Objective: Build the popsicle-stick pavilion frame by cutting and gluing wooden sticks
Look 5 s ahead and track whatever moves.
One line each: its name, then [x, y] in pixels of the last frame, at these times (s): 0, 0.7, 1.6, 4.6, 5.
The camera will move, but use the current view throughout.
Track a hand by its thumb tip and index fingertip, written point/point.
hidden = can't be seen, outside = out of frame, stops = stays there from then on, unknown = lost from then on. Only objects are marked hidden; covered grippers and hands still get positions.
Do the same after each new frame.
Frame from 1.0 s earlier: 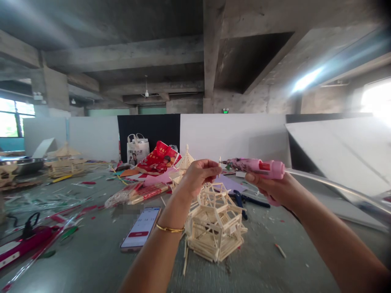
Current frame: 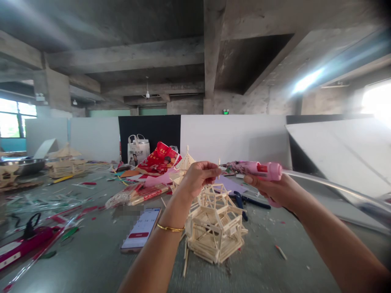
left hand: [223, 171]/[218, 171] [220, 171]/[213, 170] [221, 175]/[214, 172] [223, 175]/[212, 173] [220, 173]/[209, 171]

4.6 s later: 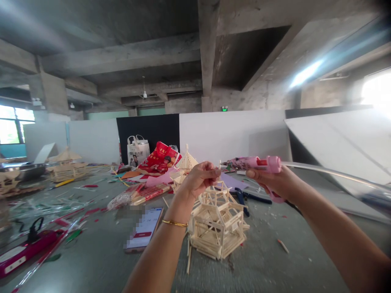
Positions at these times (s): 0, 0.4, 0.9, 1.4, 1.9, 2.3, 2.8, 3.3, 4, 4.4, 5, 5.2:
pink hot glue gun: hidden [257, 166] [258, 165] [259, 165] [263, 174] [262, 200] [264, 212] stops
short wooden stick: [220, 167] [217, 166] [218, 166] [218, 165] [209, 165] [200, 169] [206, 177] [209, 179] stops
left hand: [222, 173]/[211, 170] [219, 170]/[208, 169] [219, 171]/[209, 169] [220, 172]/[209, 169] [211, 172]/[203, 166] [201, 186]/[199, 183] [203, 187]/[202, 185] [206, 188]/[206, 186] stops

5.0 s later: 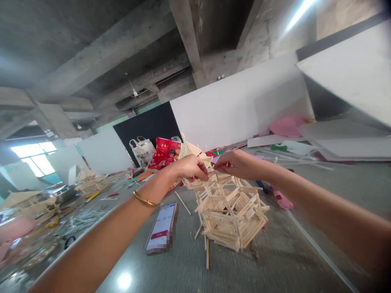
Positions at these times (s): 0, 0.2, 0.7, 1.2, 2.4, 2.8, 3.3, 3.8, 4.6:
left hand: [208, 180]/[208, 178] [208, 180]/[207, 178] [208, 180]/[208, 177] [207, 176]/[204, 178] [202, 183]/[204, 180] [202, 183]/[205, 181] [199, 180]/[201, 177] [204, 181]/[206, 178] [203, 179]/[205, 177]

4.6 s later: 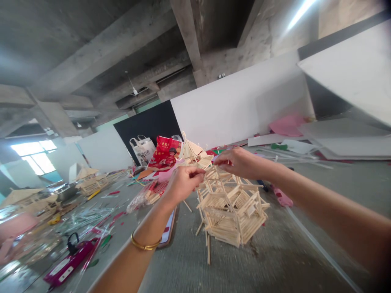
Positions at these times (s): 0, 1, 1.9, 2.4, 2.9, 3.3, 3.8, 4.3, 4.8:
short wooden stick: [208, 170] [227, 196] [224, 192] [222, 200] [219, 194] [227, 201] [220, 194] [220, 196] [207, 191]
left hand: [204, 176]/[206, 175] [227, 201]/[230, 202] [227, 204]/[228, 206] [226, 203]/[227, 206] [225, 203]/[226, 205] [229, 205]/[233, 206] [222, 201]/[225, 201] [221, 202]/[225, 196] [211, 197]/[214, 197]
right hand: [223, 164]/[215, 167] [223, 189]/[230, 194] [222, 188]/[228, 199] [228, 203]/[241, 211] [219, 196]/[226, 202] [228, 173]/[234, 183] [227, 194]/[225, 199] [232, 193]/[235, 201] [232, 182]/[242, 180]

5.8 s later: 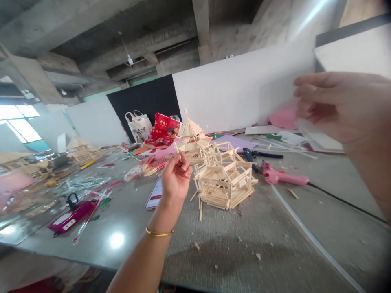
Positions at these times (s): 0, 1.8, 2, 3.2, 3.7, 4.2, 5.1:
pink hot glue gun: [276, 176] hidden [274, 173] [356, 148] [340, 180] [379, 180] outside
short wooden stick: [178, 151] [182, 152] [183, 151] [223, 166] [194, 184] [229, 202] [282, 205]
left hand: [181, 156]/[182, 157] [184, 157]/[185, 158] [186, 157]/[187, 157] [227, 164]/[225, 167] [197, 187]/[198, 186] [235, 201]/[233, 204] [293, 205]/[286, 207]

